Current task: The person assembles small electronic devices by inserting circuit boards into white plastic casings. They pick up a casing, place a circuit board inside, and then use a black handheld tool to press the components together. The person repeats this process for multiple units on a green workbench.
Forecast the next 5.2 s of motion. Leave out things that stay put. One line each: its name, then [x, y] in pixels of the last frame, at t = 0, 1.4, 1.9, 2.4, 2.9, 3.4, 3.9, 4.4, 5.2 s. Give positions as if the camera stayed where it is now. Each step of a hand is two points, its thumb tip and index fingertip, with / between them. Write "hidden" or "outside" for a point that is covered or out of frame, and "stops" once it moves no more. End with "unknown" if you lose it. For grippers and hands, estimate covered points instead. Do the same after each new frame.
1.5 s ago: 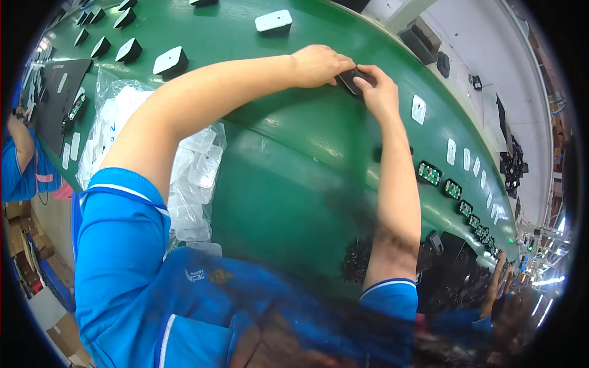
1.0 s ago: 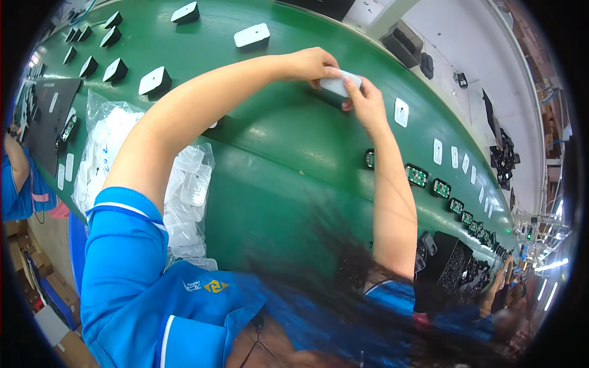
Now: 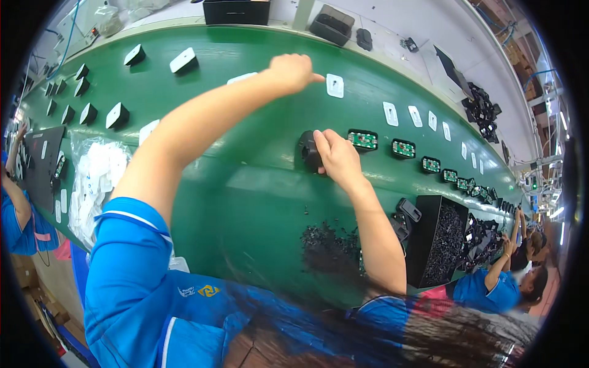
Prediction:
black casing with circuit board: [311, 152] [311, 109] [305, 111] [307, 87] [306, 89] [289, 85] stops
white plastic cover: [335, 86] [307, 118] [310, 105] [312, 94] [304, 80] [286, 75] stops
black casing with circuit board: [363, 140] [363, 140] [363, 140] [363, 140] [362, 135] [362, 138] [382, 138] [391, 109] [381, 109]
left hand: [323, 81]/[298, 67] [272, 115]/[308, 102] [285, 120]/[304, 105] [307, 90]/[303, 84] [298, 78]/[282, 80] [383, 107]/[357, 95] [372, 114]/[375, 98] [362, 105]/[383, 96] [357, 106]/[378, 101]
right hand: [315, 137]/[323, 139] [319, 116]/[319, 99] [314, 119]/[312, 102] [332, 100]/[339, 89] [351, 139]/[360, 128] [345, 146]/[362, 140] [377, 146]/[383, 135] [393, 117]/[395, 103] [384, 116]/[383, 102]

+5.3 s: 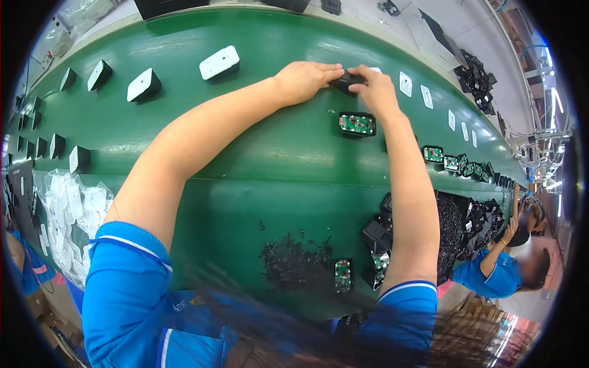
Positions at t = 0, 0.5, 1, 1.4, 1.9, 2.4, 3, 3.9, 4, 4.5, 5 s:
black casing with circuit board: [348, 82] [351, 60] [315, 66] [303, 66] stops
white plastic cover: [347, 75] [349, 71] [314, 55] [303, 54] stops
black casing with circuit board: [357, 124] [357, 124] [357, 122] [355, 218] outside outside outside [245, 362] [252, 347] [258, 333] [398, 301]
left hand: [321, 84]/[340, 72] [343, 64]/[333, 56] [309, 46]/[293, 50] [331, 186]/[344, 153] [245, 318]/[266, 292] [226, 329]/[234, 298] [237, 324]/[226, 308] [226, 331]/[234, 274] [222, 325]/[233, 267] [236, 299]/[251, 274] [310, 136]/[304, 136]
right hand: [351, 87]/[350, 71] [358, 63]/[361, 59] [354, 135]/[360, 101] [332, 212]/[372, 159] [268, 312]/[269, 308] [241, 318]/[238, 321] [242, 326]/[247, 329] [248, 327]/[253, 333] [247, 325]/[260, 311] [272, 351]/[254, 305] [373, 287]/[373, 242]

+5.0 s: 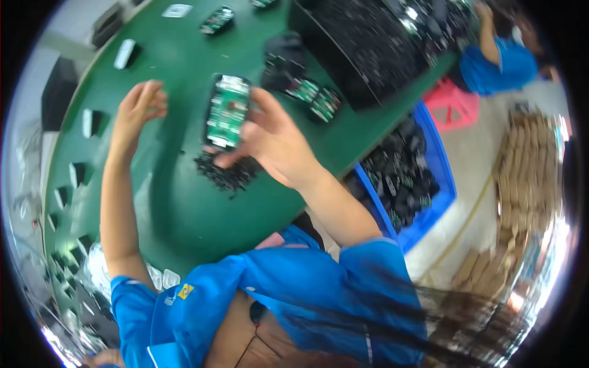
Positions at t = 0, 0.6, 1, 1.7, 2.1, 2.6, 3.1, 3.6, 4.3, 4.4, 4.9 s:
black casing with circuit board: [227, 112] [274, 99] [259, 60] [178, 62] [175, 68] [172, 65] [155, 73] [150, 79] [141, 88] stops
white plastic cover: [177, 11] [178, 20] [178, 26] [164, 84] [159, 82] [153, 79] [149, 76] [130, 83] stops
black casing with circuit board: [272, 137] [272, 137] [272, 137] [272, 137] [272, 137] [272, 137] [272, 137] [290, 127] [301, 139] [303, 144] [310, 139]
white plastic cover: outside outside outside outside outside outside outside outside outside outside [180, 10]
left hand: [152, 84]/[162, 86] [207, 6]/[184, 8] [185, 42]/[190, 26] [156, 102]/[156, 68] [158, 109]/[168, 75] [170, 81]/[159, 67] [141, 77]/[147, 87] [162, 60]/[154, 58] outside outside/[192, 0] [185, 20]/[170, 13]
right hand: [241, 125]/[228, 93] [275, 102]/[271, 80] [256, 69]/[258, 44] [184, 63]/[172, 53] [181, 67]/[169, 61] [168, 56]/[164, 55] outside [296, 139]/[314, 119] [307, 165]/[299, 137] [312, 163]/[309, 131] [314, 154]/[318, 124]

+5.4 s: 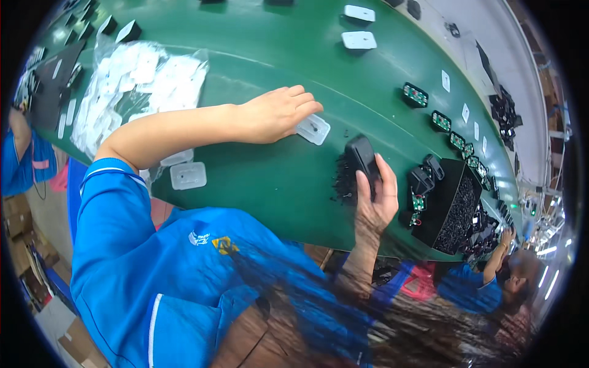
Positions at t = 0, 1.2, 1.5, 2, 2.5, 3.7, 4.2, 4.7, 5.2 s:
black casing with circuit board: [363, 160] [308, 129] [317, 114] [305, 38] [306, 36] [306, 36] [306, 36] [306, 36] hidden
white plastic cover: [313, 129] [322, 114] [325, 110] [303, 29] [297, 25] stops
white plastic cover: hidden hidden hidden hidden hidden hidden [88, 100] [134, 147] [277, 171]
clear bag of white covers: [138, 92] [138, 92] [138, 92] [138, 92] [138, 92] [128, 106] [148, 114] [143, 118] [143, 118]
left hand: [294, 128]/[318, 109] [282, 140]/[299, 116] [305, 111]/[305, 96] [299, 27]/[288, 36] [208, 41]/[197, 37] [68, 99]/[75, 94] [89, 116]/[89, 95] [140, 156]/[139, 145] [264, 192]/[274, 160]
right hand: [360, 173]/[376, 156] [315, 135]/[316, 115] [334, 104]/[332, 95] [398, 113]/[394, 107] [301, 144]/[303, 131] [180, 84]/[186, 85] [211, 75]/[215, 78] [226, 129]/[235, 105] [290, 181]/[296, 165]

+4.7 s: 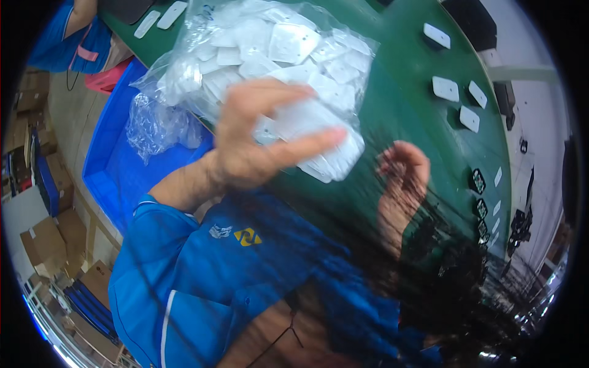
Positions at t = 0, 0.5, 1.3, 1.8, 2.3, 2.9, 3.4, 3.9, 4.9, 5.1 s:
white plastic cover: [308, 124] [386, 205] [392, 205] [409, 203] [397, 217] [398, 216] [399, 218] [390, 222] [400, 201] [404, 200]
left hand: [300, 133]/[332, 134] [374, 219]/[385, 193] [383, 205]/[393, 199] [401, 224]/[405, 214] [389, 219]/[397, 213] [387, 221]/[388, 217] [387, 221]/[389, 217] [383, 226]/[384, 222] [404, 192]/[417, 180] [394, 212]/[416, 187]
right hand: [389, 160]/[398, 141] [391, 217]/[398, 206] [432, 202]/[435, 203] [409, 222]/[412, 218] [397, 226]/[403, 227] [392, 228]/[400, 229] [390, 224]/[395, 228] [387, 229]/[396, 223] [470, 175]/[482, 169] [466, 175]/[479, 171]

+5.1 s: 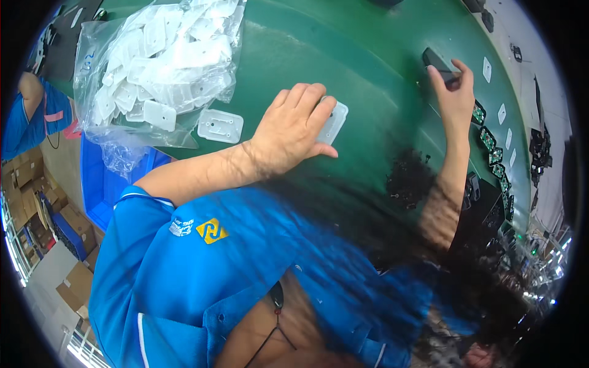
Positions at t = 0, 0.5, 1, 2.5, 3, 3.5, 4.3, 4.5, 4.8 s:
black casing with circuit board: [440, 68] [394, 124] [337, 123] [413, 59] [414, 56] [414, 52] hidden hidden hidden
white plastic cover: [332, 122] [335, 124] hidden [418, 48] [421, 38] [417, 42] stops
white plastic cover: [220, 126] [220, 126] [220, 126] [220, 126] [220, 126] [247, 131] [359, 166] [358, 162] [361, 167]
left hand: [330, 142]/[335, 98] [314, 121]/[347, 102] [292, 117]/[322, 95] [405, 38]/[393, 43] [402, 26]/[385, 19] [235, 137]/[237, 117] [345, 181]/[353, 178] [342, 176]/[357, 169] [333, 170]/[347, 158]
right hand: [432, 72]/[449, 63] [395, 129]/[409, 114] [344, 138]/[354, 113] [454, 151]/[455, 146] [438, 163]/[442, 166] [405, 168]/[405, 163] [353, 184]/[358, 184] [358, 182]/[362, 180] [355, 179]/[362, 182]

